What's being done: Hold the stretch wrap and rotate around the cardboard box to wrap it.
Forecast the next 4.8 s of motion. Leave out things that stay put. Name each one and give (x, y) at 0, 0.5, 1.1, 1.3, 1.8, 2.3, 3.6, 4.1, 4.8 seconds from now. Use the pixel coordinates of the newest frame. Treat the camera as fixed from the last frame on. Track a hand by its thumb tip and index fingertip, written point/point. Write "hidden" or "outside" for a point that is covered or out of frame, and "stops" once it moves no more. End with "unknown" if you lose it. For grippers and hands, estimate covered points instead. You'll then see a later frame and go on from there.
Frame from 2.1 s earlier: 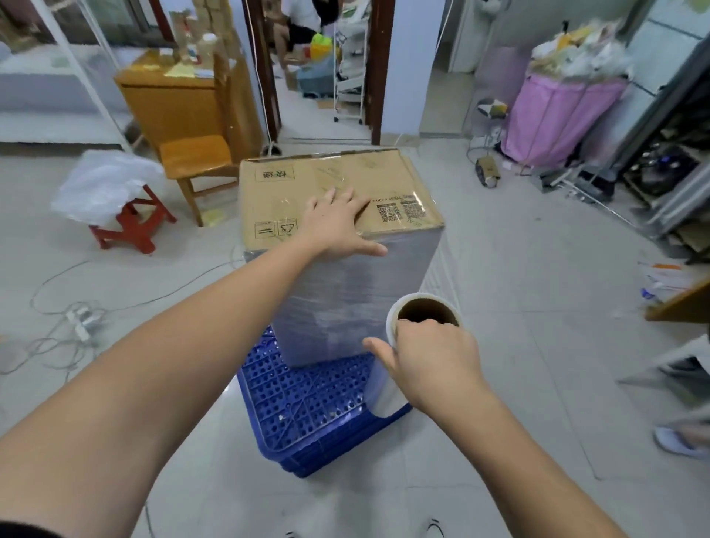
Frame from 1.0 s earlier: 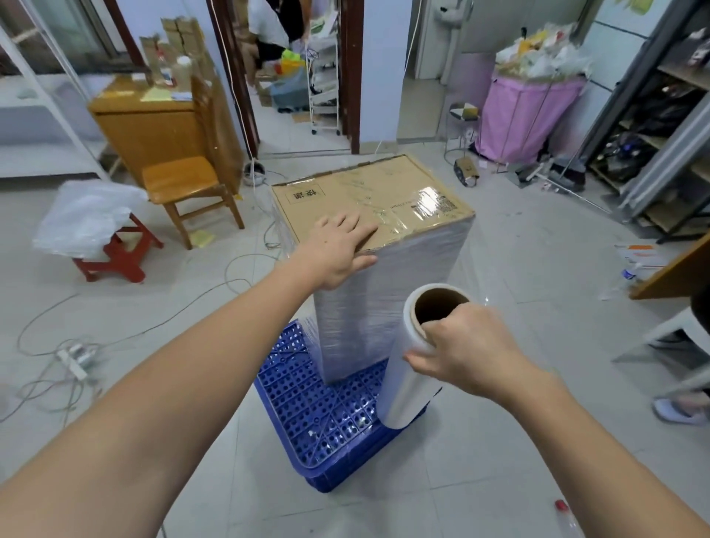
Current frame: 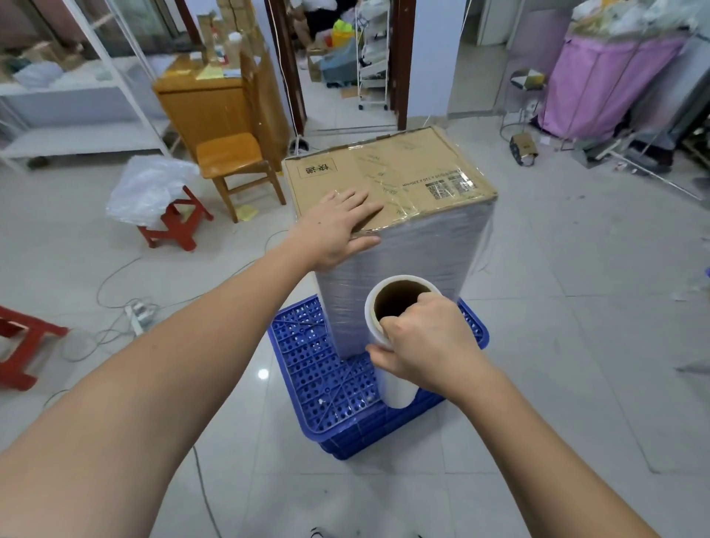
roll of clear stretch wrap: (399, 338) (385, 344) (358, 330) (352, 323) (304, 348) (293, 348) (251, 315) (242, 309) (215, 285)
left hand: (379, 236)/(380, 198) (379, 237)/(380, 198) (320, 277)/(366, 215) (327, 277)/(367, 216) (340, 269)/(373, 224) (339, 269)/(373, 223) (327, 262)/(378, 217) (331, 268)/(380, 222) (318, 246)/(373, 215)
right hand: (374, 347)/(410, 347) (349, 347)/(400, 341) (354, 310)/(373, 317) (339, 293)/(371, 310) (304, 372)/(316, 365) (276, 348)/(292, 343) (249, 322)/(242, 330) (219, 325)/(232, 328) (210, 270)/(223, 288)

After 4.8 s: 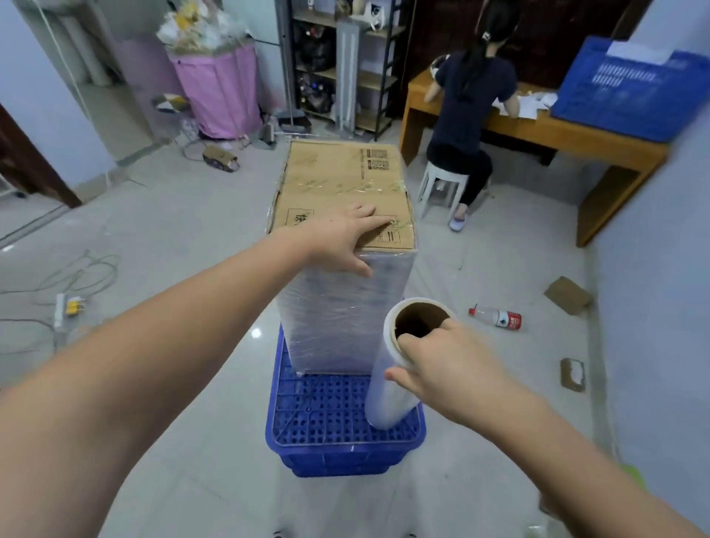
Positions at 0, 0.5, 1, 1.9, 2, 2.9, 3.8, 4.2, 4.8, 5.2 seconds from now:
roll of clear stretch wrap: (407, 361) (380, 357) (382, 370) (341, 391) (334, 393) (299, 376) (237, 379) (230, 378) (200, 358) (190, 341)
left hand: (373, 271)/(391, 211) (353, 265)/(370, 216) (366, 257)/(378, 212) (375, 270)/(384, 223) (374, 273)/(384, 224) (326, 270)/(360, 240) (340, 260)/(368, 238) (339, 261)/(368, 238) (311, 269)/(355, 237) (283, 279)/(347, 239)
right hand: (379, 363)/(411, 355) (334, 343)/(395, 355) (373, 370)/(408, 388) (316, 417)/(350, 406) (290, 403)/(333, 381) (314, 353)/(320, 374) (223, 403)/(238, 407) (194, 404)/(232, 402) (208, 346)/(214, 353) (198, 310)/(198, 349)

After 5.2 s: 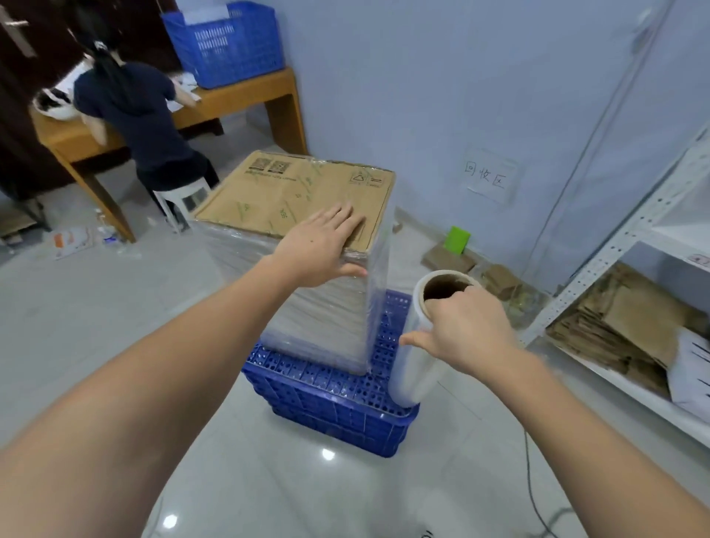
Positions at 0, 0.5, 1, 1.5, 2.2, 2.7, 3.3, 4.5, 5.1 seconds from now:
roll of clear stretch wrap: (430, 337) (396, 357) (366, 374) (369, 384) (322, 387) (326, 387) (241, 373) (204, 339) (196, 343)
left hand: (370, 272)/(361, 209) (371, 266)/(361, 206) (373, 268)/(363, 208) (373, 268)/(362, 207) (306, 272)/(332, 211) (295, 253)/(312, 205) (319, 249)/(326, 204) (314, 255)/(322, 208) (242, 251)/(292, 214)
right hand: (395, 332)/(445, 326) (392, 378)/(418, 364) (367, 412)/(386, 389) (343, 429)/(369, 385) (295, 356)/(335, 385) (307, 356)/(343, 387) (230, 380)/(245, 388) (201, 341)/(202, 352) (211, 308)/(218, 325)

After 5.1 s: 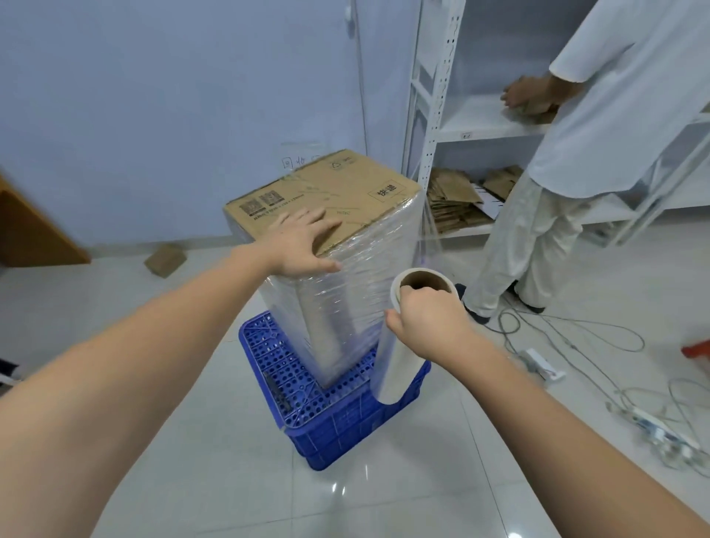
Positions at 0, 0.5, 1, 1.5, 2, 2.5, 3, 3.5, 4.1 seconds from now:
roll of clear stretch wrap: (407, 335) (414, 331) (416, 342) (406, 336) (396, 346) (376, 347) (360, 347) (308, 352) (316, 360)
left hand: (343, 263)/(338, 215) (344, 250)/(344, 220) (362, 242)/(342, 216) (375, 252)/(371, 222) (369, 253)/(366, 225) (368, 271)/(365, 229) (324, 303)/(354, 232) stops
right hand: (391, 303)/(408, 307) (393, 303)/(429, 310) (394, 331)/(432, 328) (390, 337)/(427, 330) (376, 348)/(396, 338) (369, 326)/(383, 330) (348, 320)/(387, 339) (300, 361)/(324, 357) (296, 344)/(324, 349)

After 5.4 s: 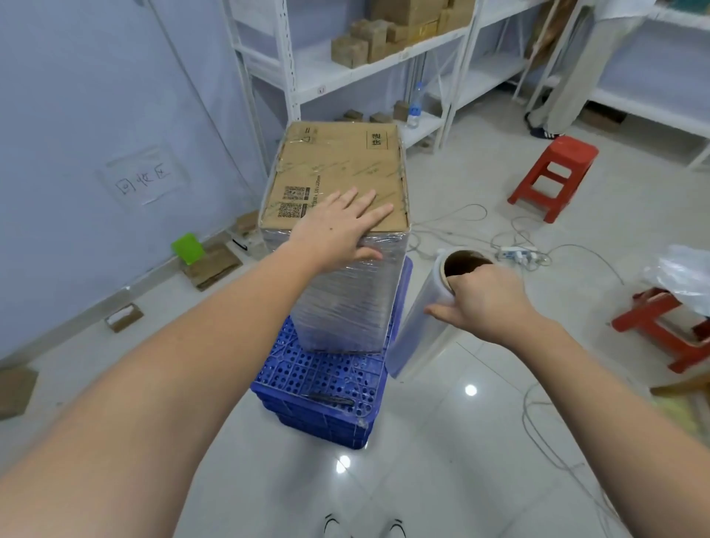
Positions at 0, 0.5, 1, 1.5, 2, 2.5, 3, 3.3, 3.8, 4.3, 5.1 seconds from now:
roll of clear stretch wrap: (436, 314) (396, 330) (388, 337) (345, 344) (333, 353) (313, 352) (307, 353) (312, 359) (316, 357) (299, 350) (213, 335)
left hand: (383, 255)/(388, 199) (385, 255)/(388, 201) (382, 255)/(387, 200) (345, 252)/(364, 195) (335, 246)/(345, 195) (348, 243)/(356, 195) (348, 247)/(355, 195) (346, 248)/(354, 195) (348, 247)/(354, 195) (291, 263)/(335, 211) (306, 253)/(341, 211)
right hand: (423, 300)/(468, 300) (391, 350)/(428, 331) (363, 344)/(394, 330) (343, 325)/(363, 336) (332, 340)/(356, 346) (308, 349)/(334, 354) (295, 355)/(318, 352) (292, 341)/(325, 342) (293, 344)/(342, 331) (283, 327)/(330, 339) (215, 341)/(219, 357)

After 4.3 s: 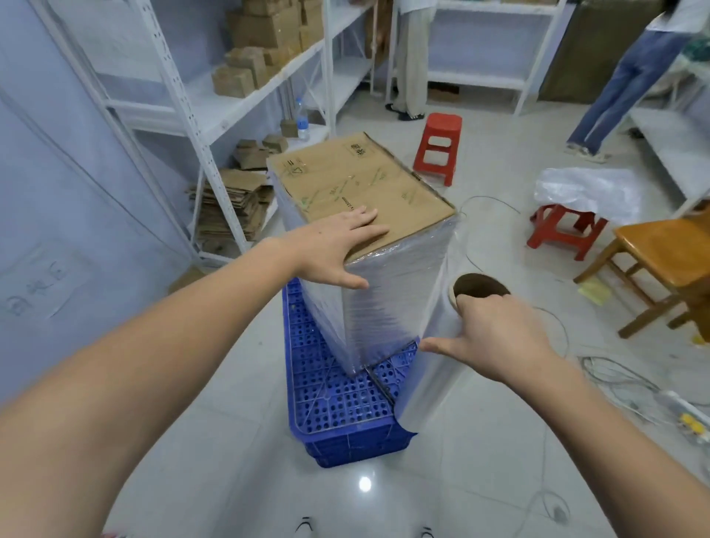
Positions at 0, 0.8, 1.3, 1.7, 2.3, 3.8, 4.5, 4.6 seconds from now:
roll of clear stretch wrap: (447, 349) (370, 376) (336, 370) (321, 371) (302, 351) (238, 339) (233, 319) (228, 314)
left hand: (369, 283)/(385, 220) (372, 270)/(389, 219) (371, 271)/(387, 221) (365, 290)/(387, 220) (332, 278)/(378, 225) (332, 279)/(377, 228) (300, 225)/(354, 206) (303, 225)/(358, 207)
right hand: (419, 338)/(470, 325) (368, 383)/(407, 387) (316, 384)/(349, 379) (289, 354)/(329, 360) (307, 323)/(325, 355) (240, 304)/(256, 334) (254, 299)/(241, 333) (245, 298)/(233, 332)

